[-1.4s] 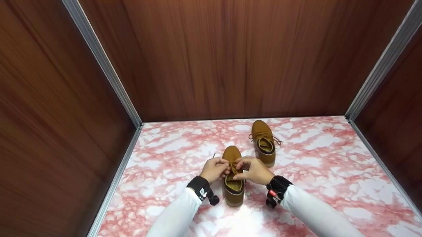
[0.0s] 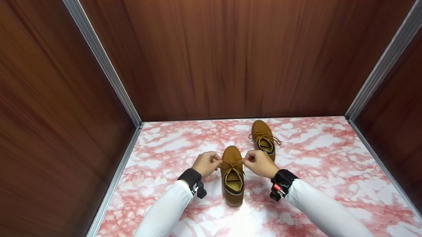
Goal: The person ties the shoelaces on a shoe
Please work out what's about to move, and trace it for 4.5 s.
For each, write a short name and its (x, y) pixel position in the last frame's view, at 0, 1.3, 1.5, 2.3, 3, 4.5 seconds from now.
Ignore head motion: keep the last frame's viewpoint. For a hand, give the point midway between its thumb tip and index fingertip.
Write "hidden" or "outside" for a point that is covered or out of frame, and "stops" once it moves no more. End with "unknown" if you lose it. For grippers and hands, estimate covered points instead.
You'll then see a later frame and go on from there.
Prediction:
left hand: (225, 160) (221, 160) (221, 160) (220, 162) (210, 167) (216, 164)
right hand: (248, 161) (253, 161) (252, 162) (259, 161) (265, 164) (248, 169)

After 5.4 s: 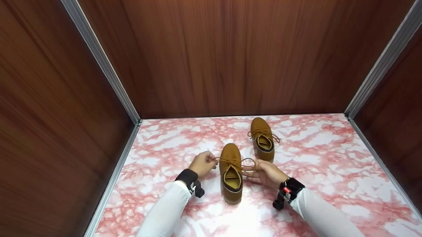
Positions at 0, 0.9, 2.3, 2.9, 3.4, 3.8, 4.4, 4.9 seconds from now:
tan suede lace-up shoe: (231, 173) (231, 173) (231, 173) (231, 173) (231, 173) (231, 172) (231, 155) (229, 142)
left hand: (219, 160) (219, 160) (219, 162) (215, 167) (221, 175) (229, 178) (232, 162) (230, 146)
right hand: (258, 166) (249, 173) (251, 174) (258, 169) (253, 172) (243, 184) (241, 164) (241, 147)

